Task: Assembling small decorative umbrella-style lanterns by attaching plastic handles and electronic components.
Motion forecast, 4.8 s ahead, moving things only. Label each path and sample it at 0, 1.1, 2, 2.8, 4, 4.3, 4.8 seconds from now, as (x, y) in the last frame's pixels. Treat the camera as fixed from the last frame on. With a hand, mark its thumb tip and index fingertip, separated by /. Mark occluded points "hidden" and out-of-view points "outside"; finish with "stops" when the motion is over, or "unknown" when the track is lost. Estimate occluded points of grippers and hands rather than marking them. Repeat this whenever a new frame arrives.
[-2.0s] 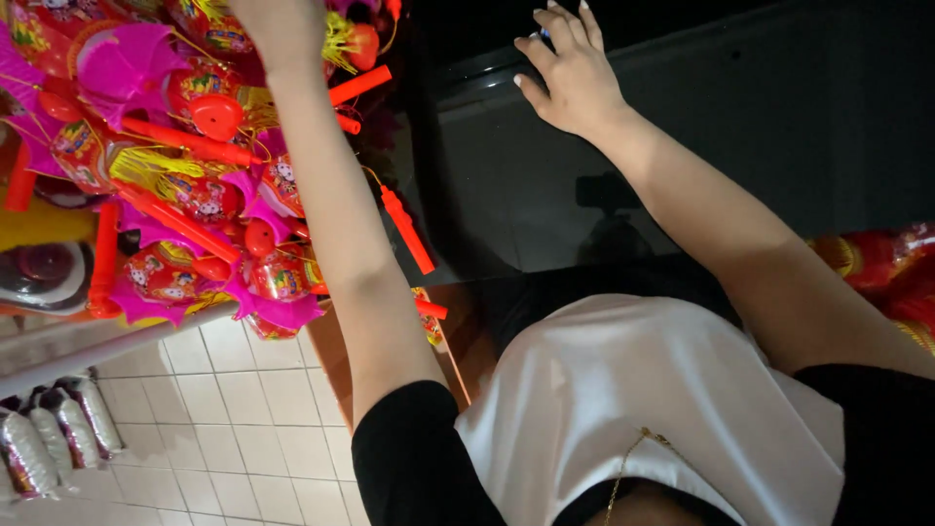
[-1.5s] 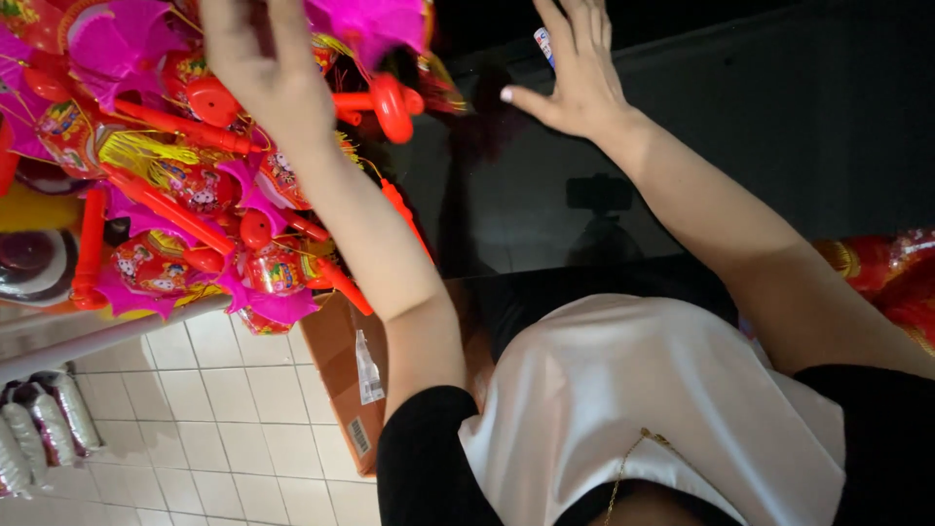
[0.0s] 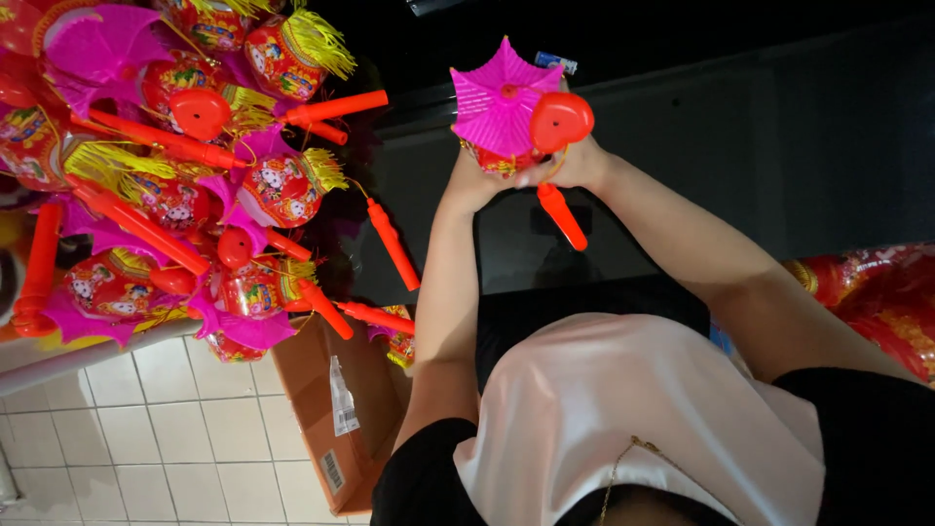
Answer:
red lantern with pink umbrella top and yellow tassel: (504, 114) (528, 106) (491, 117) (495, 106) (467, 111) stops
red plastic lantern handle tube: (562, 216) (579, 212) (550, 213) (547, 212) (535, 222) (538, 234) (541, 225)
left hand: (535, 178)/(517, 136) (533, 171)/(514, 119) (441, 128)/(436, 116) (453, 132)/(452, 134) (485, 166)/(466, 121) (500, 163)/(448, 112) (500, 145)/(430, 102)
right hand: (509, 159)/(513, 117) (599, 218)/(612, 157) (492, 178)/(512, 99) (490, 186)/(507, 104) (492, 172)/(496, 100) (505, 152)/(516, 105) (501, 146)/(513, 135)

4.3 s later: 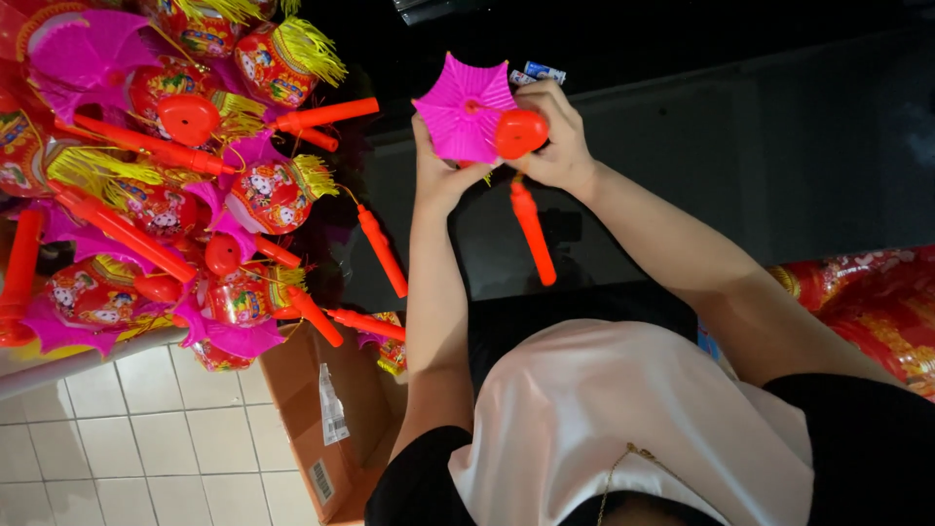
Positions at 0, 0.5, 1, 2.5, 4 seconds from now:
red lantern with pink umbrella top and yellow tassel: (467, 114) (462, 109) (449, 121) (468, 140) (482, 101)
red plastic lantern handle tube: (533, 234) (536, 225) (515, 205) (486, 235) (546, 198)
left hand: (496, 163)/(444, 112) (496, 145)/(426, 102) (470, 168)/(456, 122) (454, 181)/(458, 141) (528, 147)/(512, 125)
right hand: (501, 151)/(512, 105) (496, 146)/(508, 135) (511, 131)/(524, 92) (512, 122)/(514, 124) (535, 117)/(523, 100)

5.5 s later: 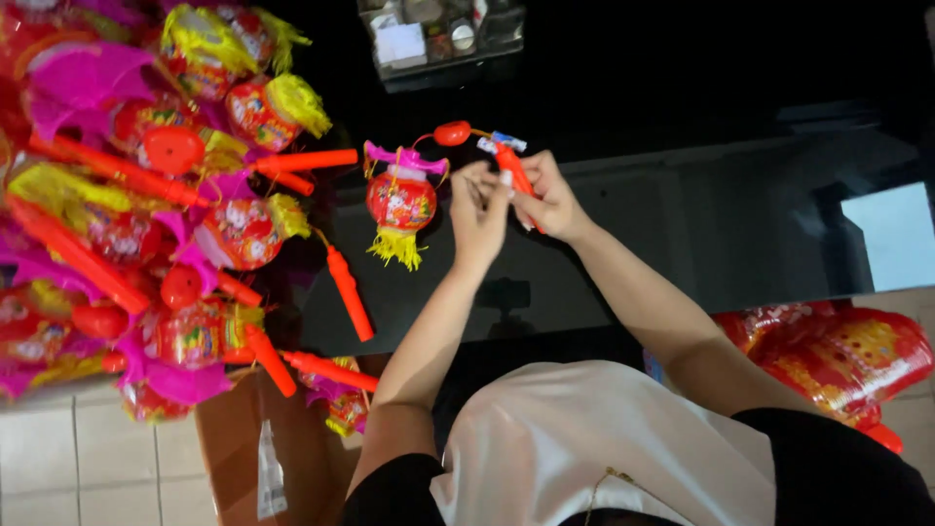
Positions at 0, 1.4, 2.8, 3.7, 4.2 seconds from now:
red plastic lantern handle tube: (519, 183) (486, 179) (489, 165) (492, 171) (491, 177)
left hand: (507, 181)/(489, 173) (463, 166)/(468, 151) (441, 157)/(444, 150) (445, 157)/(447, 151) (448, 157)/(446, 158)
right hand: (513, 196)/(513, 169) (498, 189)/(486, 186) (506, 177)/(507, 168) (509, 177)/(503, 169) (505, 184)/(500, 172)

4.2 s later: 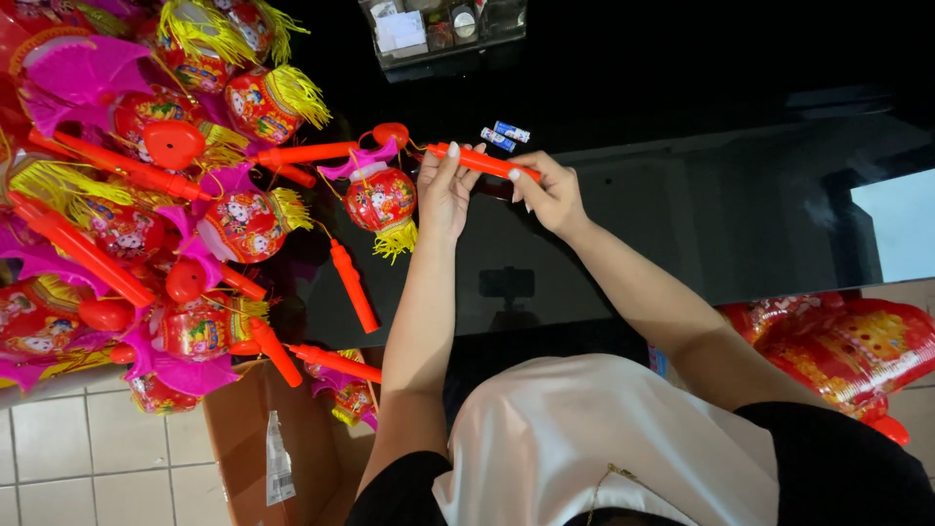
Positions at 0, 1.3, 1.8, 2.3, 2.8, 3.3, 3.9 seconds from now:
red plastic lantern handle tube: (500, 167) (486, 155) (460, 171) (470, 172) (486, 184) (492, 188) (499, 191)
blue and white battery: (497, 140) (497, 140) (497, 140) (498, 139) (528, 131) (518, 129) (514, 135)
blue and white battery: (511, 131) (511, 131) hidden hidden hidden (537, 139) (531, 145)
left hand: (455, 146)/(453, 147) (450, 149)/(453, 152) (456, 150)/(451, 157) (469, 154)/(464, 159) (495, 176)/(474, 176) (506, 186)/(481, 181) (513, 191)/(487, 185)
right hand: (514, 174)/(509, 162) (510, 176)/(504, 156) (488, 142)/(489, 99) (491, 140)/(502, 133) (531, 106)/(539, 106) (532, 106)/(534, 106) (527, 111)/(524, 112)

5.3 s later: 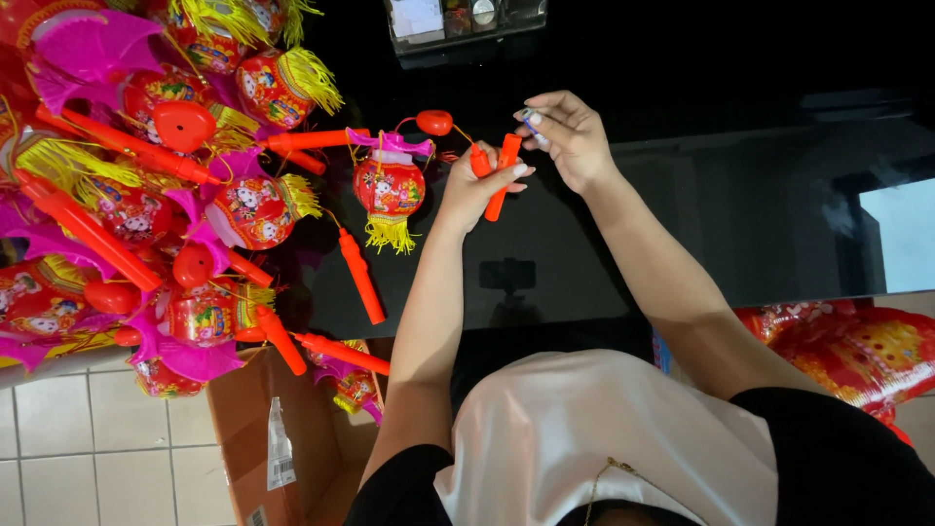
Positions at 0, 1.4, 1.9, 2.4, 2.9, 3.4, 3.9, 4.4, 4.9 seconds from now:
red plastic lantern handle tube: (503, 177) (516, 141) (498, 156) (504, 162) (505, 158) (507, 158) (502, 160) (515, 177) (514, 178)
left hand: (520, 170)/(494, 168) (466, 142)/(472, 145) (477, 142)/(481, 119) (479, 140)/(469, 113) (477, 136)/(469, 117) (486, 139)/(473, 116) (482, 144)/(477, 132) (482, 142)/(477, 117) (487, 145)/(482, 120)
right hand: (529, 118)/(529, 107) (529, 119)/(514, 115) (496, 163)/(490, 157) (492, 165)/(497, 145) (492, 160)/(489, 142) (492, 165)/(500, 139) (493, 167)/(484, 154) (501, 153)/(489, 154) (495, 166)/(496, 154)

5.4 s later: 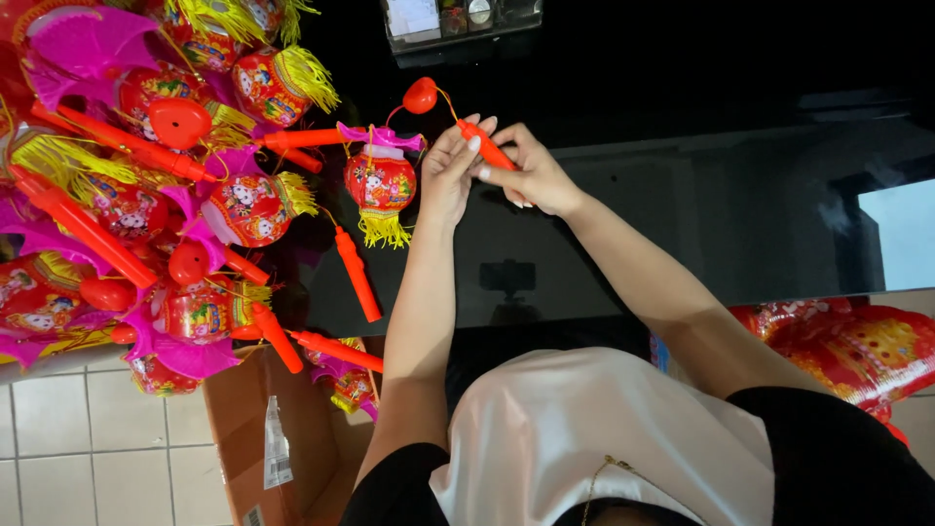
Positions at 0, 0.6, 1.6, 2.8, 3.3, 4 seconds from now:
red lantern with pink umbrella top and yellow tassel: (380, 178) (380, 178) (380, 178) (380, 178) (380, 178) (469, 150)
red plastic lantern handle tube: (501, 162) (507, 175) (512, 170) (523, 174) (545, 133) (549, 128)
left hand: (478, 141)/(475, 115) (478, 143)/(478, 119) (474, 140)/(474, 115) (486, 145)/(480, 119) (464, 153)/(453, 126) (449, 134)/(444, 124)
right hand: (486, 163)/(487, 144) (487, 166)/(484, 158) (503, 145)/(488, 158) (507, 147)/(495, 163) (546, 108)/(526, 130) (553, 99)/(534, 132)

